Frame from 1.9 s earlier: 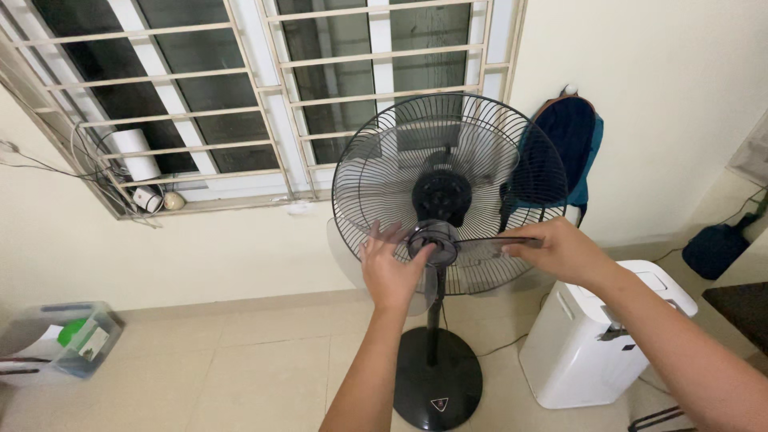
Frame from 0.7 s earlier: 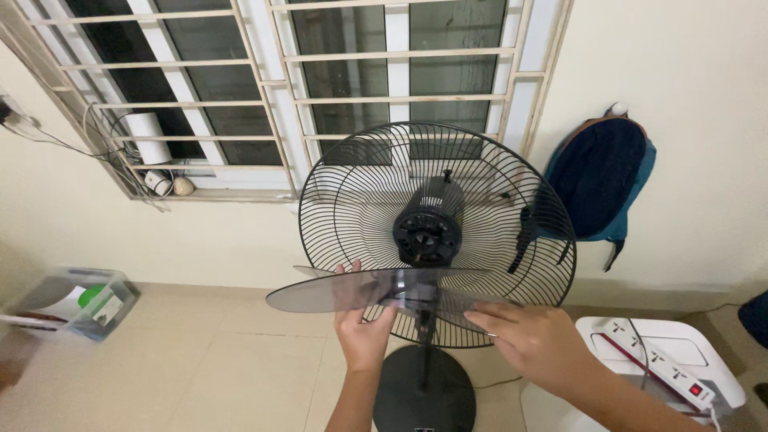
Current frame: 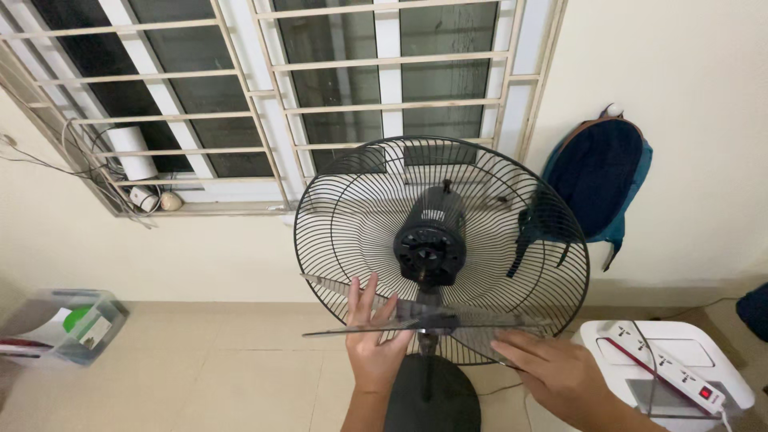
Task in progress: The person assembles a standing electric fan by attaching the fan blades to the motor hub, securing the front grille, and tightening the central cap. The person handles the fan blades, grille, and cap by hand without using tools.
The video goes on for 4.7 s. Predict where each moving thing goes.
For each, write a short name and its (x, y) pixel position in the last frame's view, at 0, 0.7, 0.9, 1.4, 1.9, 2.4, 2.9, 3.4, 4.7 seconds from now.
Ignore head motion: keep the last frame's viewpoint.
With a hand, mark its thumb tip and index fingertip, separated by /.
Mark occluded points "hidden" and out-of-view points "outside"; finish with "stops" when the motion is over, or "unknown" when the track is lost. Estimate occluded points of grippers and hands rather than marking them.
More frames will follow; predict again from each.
translucent grey fan blade assembly: (427, 320) (424, 329) (421, 329) (422, 297) (420, 290) (421, 287) (421, 278) stops
left hand: (409, 322)/(396, 299) (398, 320)/(394, 298) (395, 320)/(392, 301) (415, 307)/(397, 285) (416, 300)/(396, 280) (419, 292)/(396, 270) (419, 282)/(400, 264) stops
right hand: (521, 368)/(500, 341) (515, 384)/(502, 361) (516, 387)/(495, 356) (509, 352)/(493, 328) (495, 328)/(489, 304) (494, 310)/(492, 291) (493, 293)/(487, 281) (492, 288)/(484, 274) (520, 182)/(540, 140)

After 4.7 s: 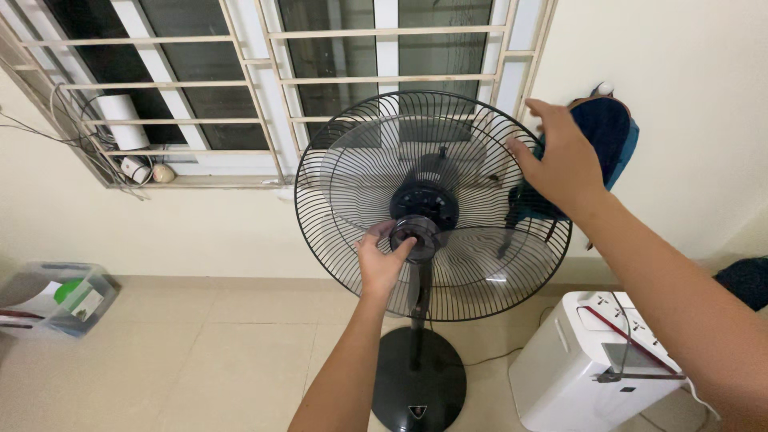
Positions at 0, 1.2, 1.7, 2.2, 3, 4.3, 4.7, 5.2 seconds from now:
left hand: (415, 240)/(395, 223) (424, 241)/(397, 222) (427, 241)/(388, 218) (441, 251)/(395, 224) (441, 251)/(395, 222) (435, 259)/(397, 218) (425, 243)/(403, 213) (421, 241)/(403, 245)
right hand: (510, 143)/(530, 102) (521, 140)/(518, 126) (520, 140)/(517, 127) (517, 138)/(519, 127) (449, 215)/(443, 203) (497, 122)/(492, 112) (499, 129)/(498, 104) (474, 161)/(463, 130)

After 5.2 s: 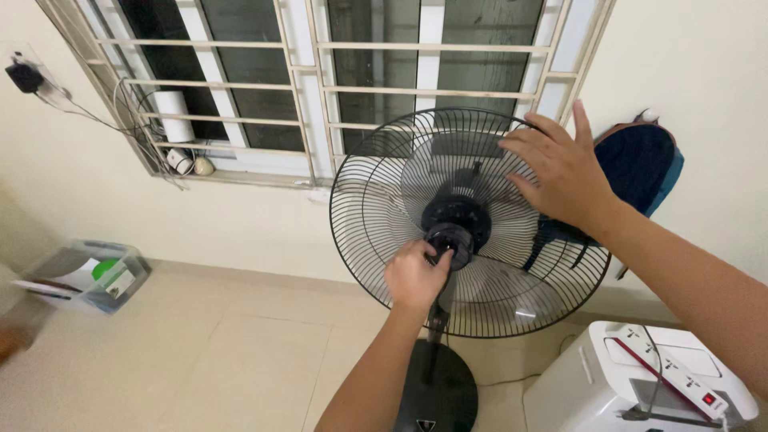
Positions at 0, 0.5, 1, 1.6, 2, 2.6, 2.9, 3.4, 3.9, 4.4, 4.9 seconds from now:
left hand: (448, 254)/(430, 255) (452, 247)/(444, 249) (450, 245)/(443, 250) (449, 242)/(443, 251) (450, 245)/(442, 255) (451, 247)/(441, 251) (451, 246)/(443, 253) (453, 246)/(446, 254) (461, 256)/(440, 250) (459, 248)/(441, 249) (433, 244)/(399, 207)
right hand: (510, 179)/(503, 148) (505, 170)/(495, 132) (525, 182)/(530, 147) (538, 208)/(548, 152) (519, 204)/(535, 161) (519, 207)/(537, 159) (507, 206)/(517, 155) (519, 206)/(544, 167) (518, 203)/(541, 160) (504, 214)/(517, 159) (511, 217)/(527, 151)

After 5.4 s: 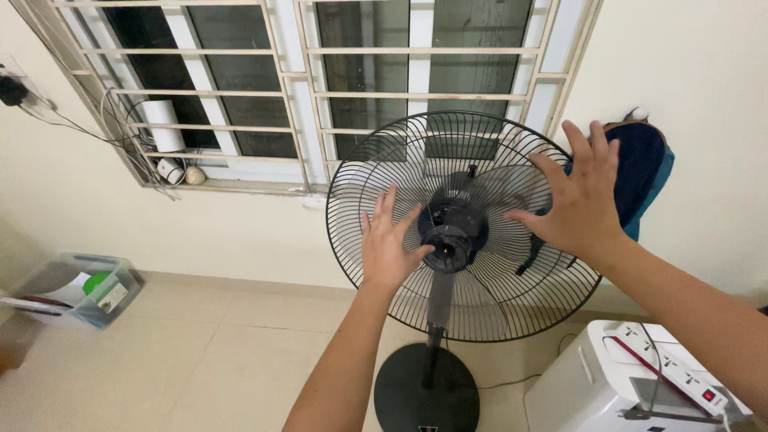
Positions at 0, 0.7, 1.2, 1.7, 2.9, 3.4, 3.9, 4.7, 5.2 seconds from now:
left hand: (430, 253)/(419, 208) (450, 250)/(433, 251) (445, 251)/(437, 254) (450, 252)/(436, 250) (439, 244)/(447, 248) (436, 246)/(447, 249) (422, 240)/(442, 243) (415, 244)/(434, 250) (455, 253)/(479, 268)
right hand: (509, 217)/(536, 159) (509, 216)/(545, 179) (510, 215)/(546, 180) (509, 216)/(547, 183) (510, 216)/(546, 179) (510, 216)/(547, 178) (512, 213)/(547, 174) (523, 219)/(574, 159) (601, 270)/(688, 226)

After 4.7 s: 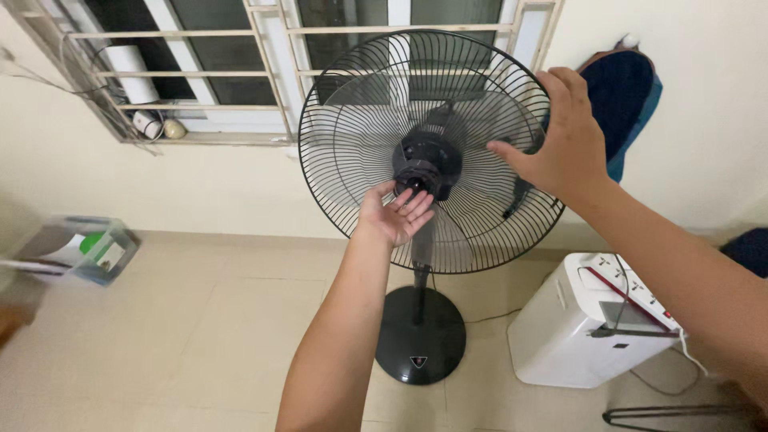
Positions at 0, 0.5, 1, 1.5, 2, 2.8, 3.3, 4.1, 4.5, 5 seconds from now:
left hand: (392, 183)/(413, 188) (430, 189)/(455, 203) (463, 196)/(487, 214) (555, 228)/(572, 249) (689, 272)/(683, 285) outside outside outside outside outside
right hand: (494, 148)/(544, 79) (567, 195)/(652, 144) (737, 281)/outside outside outside outside outside outside outside outside

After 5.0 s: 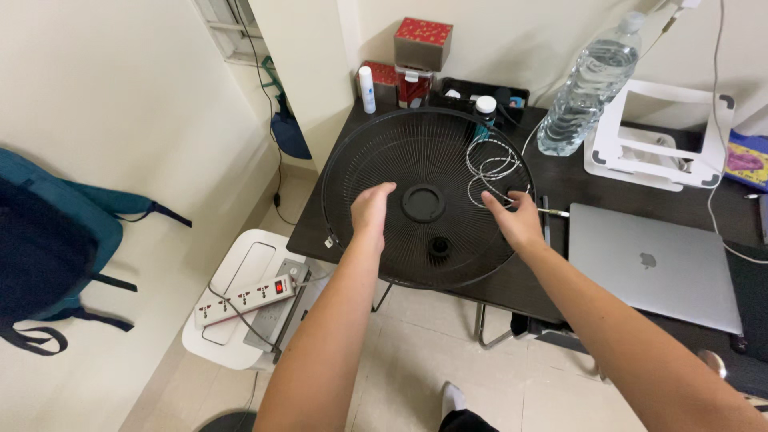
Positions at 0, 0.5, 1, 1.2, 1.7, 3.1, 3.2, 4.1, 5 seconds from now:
round black fan cap: (439, 248) (439, 248) (439, 248) (439, 248) (449, 244) (496, 219) (507, 220) (519, 272) (436, 310)
left hand: (393, 182)/(388, 184) (390, 189)/(374, 186) (405, 244)/(387, 215) (407, 256)/(396, 231) (404, 260)/(394, 241) (401, 242)/(391, 226) (397, 233)/(387, 221) (293, 247)/(299, 223) (168, 400)/(175, 352)
right hand: (486, 197)/(515, 195) (485, 210)/(514, 202) (467, 265)/(470, 222) (460, 273)/(453, 241) (457, 267)/(455, 251) (506, 211)/(493, 214) (518, 212)/(502, 215) (540, 272)/(510, 266) (451, 310)/(419, 309)

